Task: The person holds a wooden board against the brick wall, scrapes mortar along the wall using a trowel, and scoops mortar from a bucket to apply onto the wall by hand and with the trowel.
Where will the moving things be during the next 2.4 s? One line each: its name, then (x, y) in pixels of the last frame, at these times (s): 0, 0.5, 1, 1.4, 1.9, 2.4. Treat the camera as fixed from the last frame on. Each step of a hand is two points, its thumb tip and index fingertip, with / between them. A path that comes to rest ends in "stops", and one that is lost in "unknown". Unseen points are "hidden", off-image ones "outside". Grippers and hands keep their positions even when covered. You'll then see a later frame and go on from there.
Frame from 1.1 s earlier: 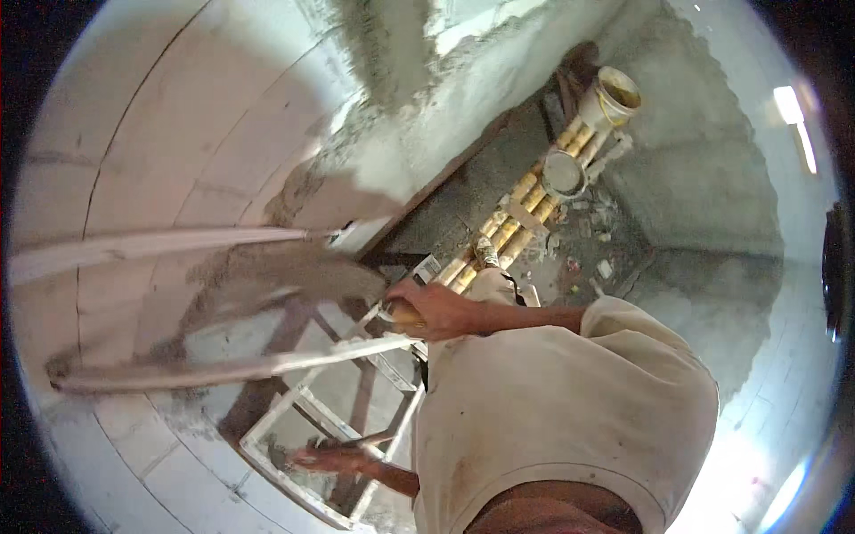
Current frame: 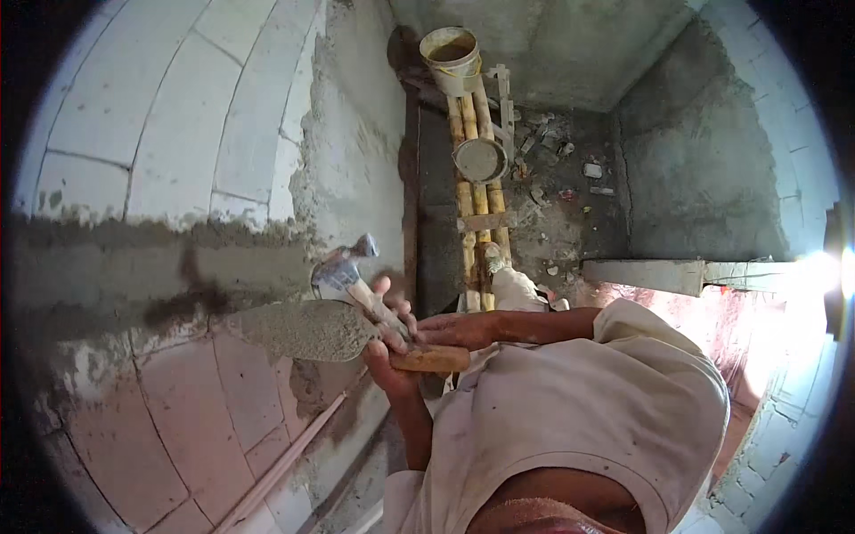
pointed trowel with wooden handle: (327, 334) (138, 113) (93, 63) (122, 57) (146, 33) outside
claw hammer with wooden handle: (363, 294) (513, 132) (515, 60) outside hidden hidden
left hand: (365, 341)/(388, 296) (201, 152)/(185, 158) unknown
right hand: (417, 332)/(401, 342) (528, 172)/(530, 178) (526, 90)/(526, 93) (526, 6)/(529, 7) outside unknown

